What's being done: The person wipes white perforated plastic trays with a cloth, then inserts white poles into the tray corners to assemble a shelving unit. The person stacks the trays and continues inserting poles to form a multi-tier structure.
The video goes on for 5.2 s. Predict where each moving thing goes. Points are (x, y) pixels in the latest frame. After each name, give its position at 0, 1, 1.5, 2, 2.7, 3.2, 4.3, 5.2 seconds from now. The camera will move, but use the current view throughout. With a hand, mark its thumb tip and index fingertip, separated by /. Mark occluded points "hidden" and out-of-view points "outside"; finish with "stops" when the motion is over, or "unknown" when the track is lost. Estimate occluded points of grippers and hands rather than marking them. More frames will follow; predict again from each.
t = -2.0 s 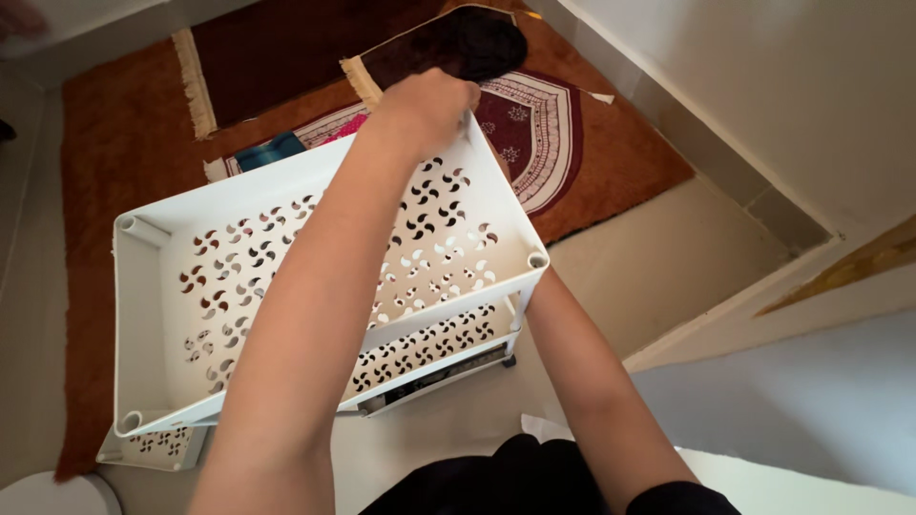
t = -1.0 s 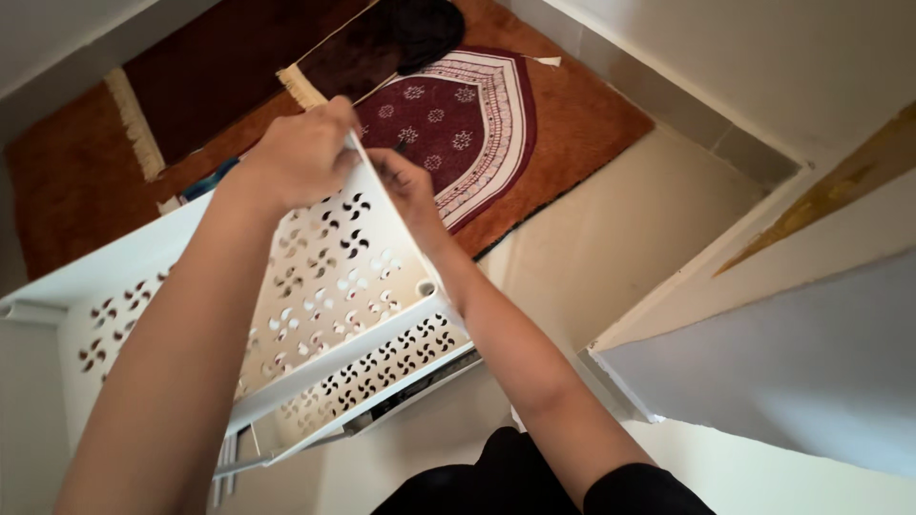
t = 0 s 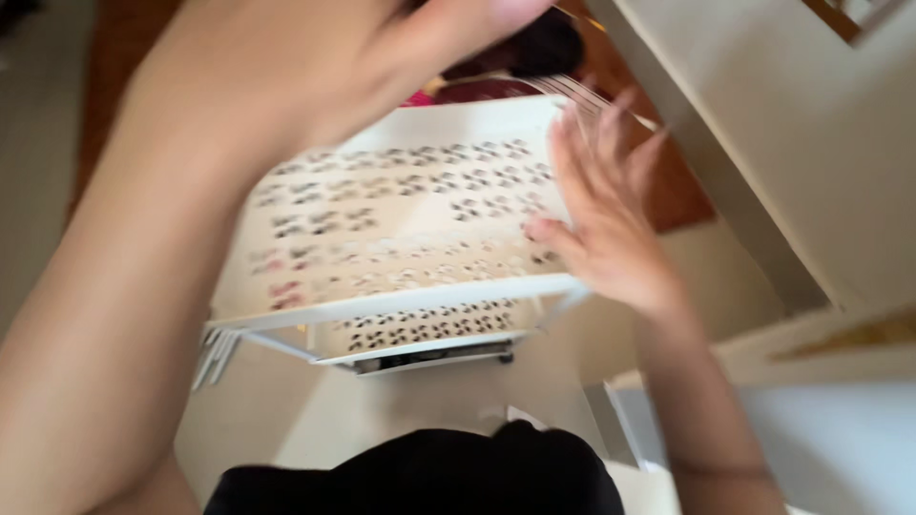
white perforated plastic tray: (401, 215) (354, 136) (302, 144) (303, 147) stops
white plastic pole: hidden (96, 301) (96, 301) (96, 301) (96, 301) (96, 301) outside outside
white plastic pole: hidden (227, 133) (232, 144) (213, 150) (235, 170) (215, 134) (215, 134) hidden
left hand: (407, 39)/(390, 14) (257, 93)/(249, 65) (273, 117)/(275, 97) (259, 174)/(242, 149) (258, 212)/(242, 184) (162, 297)/(159, 287) (11, 234)/(13, 206) (75, 114)/(111, 26)
right hand: (586, 179)/(633, 94) (142, 10)/(214, 54) (76, 8)/outside unknown

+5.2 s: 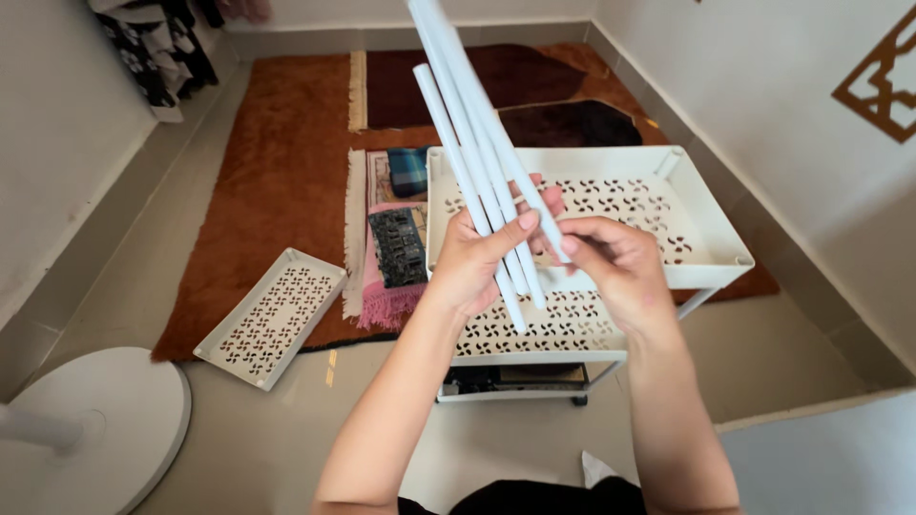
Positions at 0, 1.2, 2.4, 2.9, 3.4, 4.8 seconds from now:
white plastic pole: (494, 129) (581, 136) (574, 178) (472, 334) stops
white plastic pole: (472, 150) (388, 148) (404, 183) (468, 114) (485, 71) (470, 160)
white plastic pole: (484, 150) (398, 172) (416, 192) (460, 107) (421, 76) hidden
white plastic pole: (469, 197) (390, 192) (410, 204) (458, 136) (412, 107) hidden
left hand: (529, 210)/(536, 172) (441, 218)/(423, 215) (446, 206)/(454, 214) (480, 112)/(494, 98) (438, 125)/(441, 128) (460, 192)/(462, 180)
right hand: (564, 240)/(556, 227) (557, 147)/(531, 201) (523, 202)/(489, 232) (480, 159)/(486, 155) (465, 149)/(465, 135) (441, 251)/(440, 243)

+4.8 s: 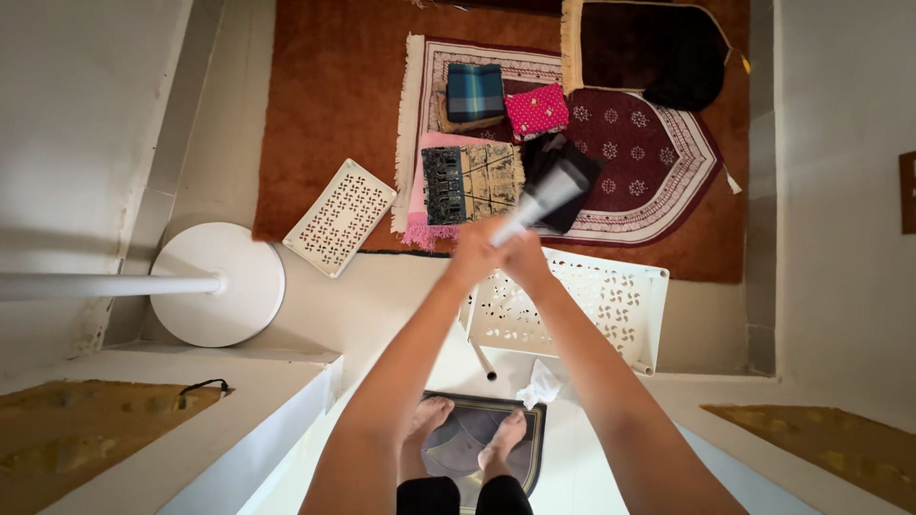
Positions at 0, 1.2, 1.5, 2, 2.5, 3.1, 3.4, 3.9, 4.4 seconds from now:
white plastic pole: (537, 205) (648, 249) stops
white plastic pole: hidden (762, 319) (744, 311) (790, 310) (751, 294) (796, 305) (787, 312) (769, 310) (787, 283)
white plastic pole: hidden (686, 257) (685, 256) hidden hidden (687, 285) (685, 295) (676, 297) (785, 360)
left hand: (520, 244)/(524, 230) (718, 271)/(712, 255) (710, 270)/(708, 258) (818, 312)/(832, 293) (785, 297)/(800, 281) (702, 285)/(683, 277) (701, 301)/(667, 305) (686, 308)/(658, 308) (723, 367)/(714, 357)
right hand: (490, 250)/(491, 245) (715, 292)/(720, 288) (703, 288)/(708, 284) (731, 289)/(706, 286) (682, 301)/(692, 290) (899, 289)/(861, 318) (892, 293)/(852, 324) (861, 297)/(822, 323) (862, 350)/(851, 345)

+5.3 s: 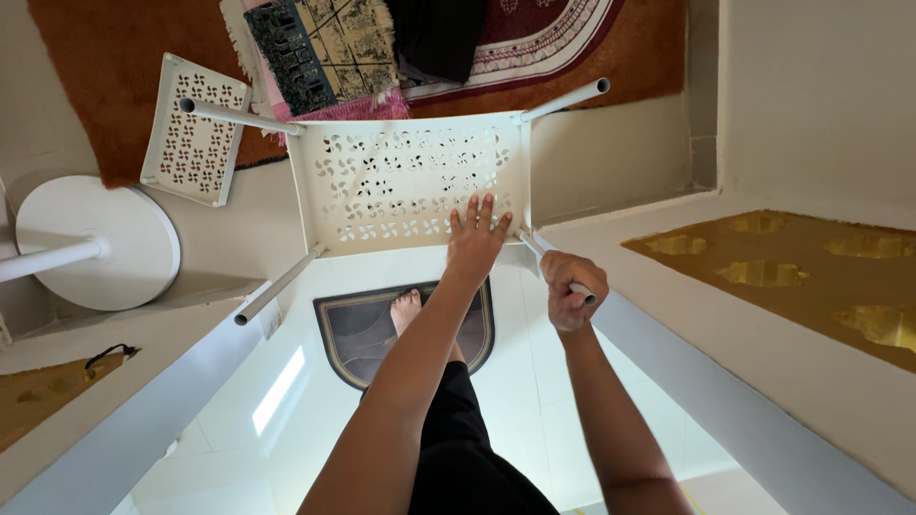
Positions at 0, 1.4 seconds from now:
white plastic pole: (555, 265) (547, 248)
left hand: (491, 237)/(507, 213) (290, 283)/(289, 270)
right hand: (585, 301)/(567, 291) (318, 290)/(322, 289)

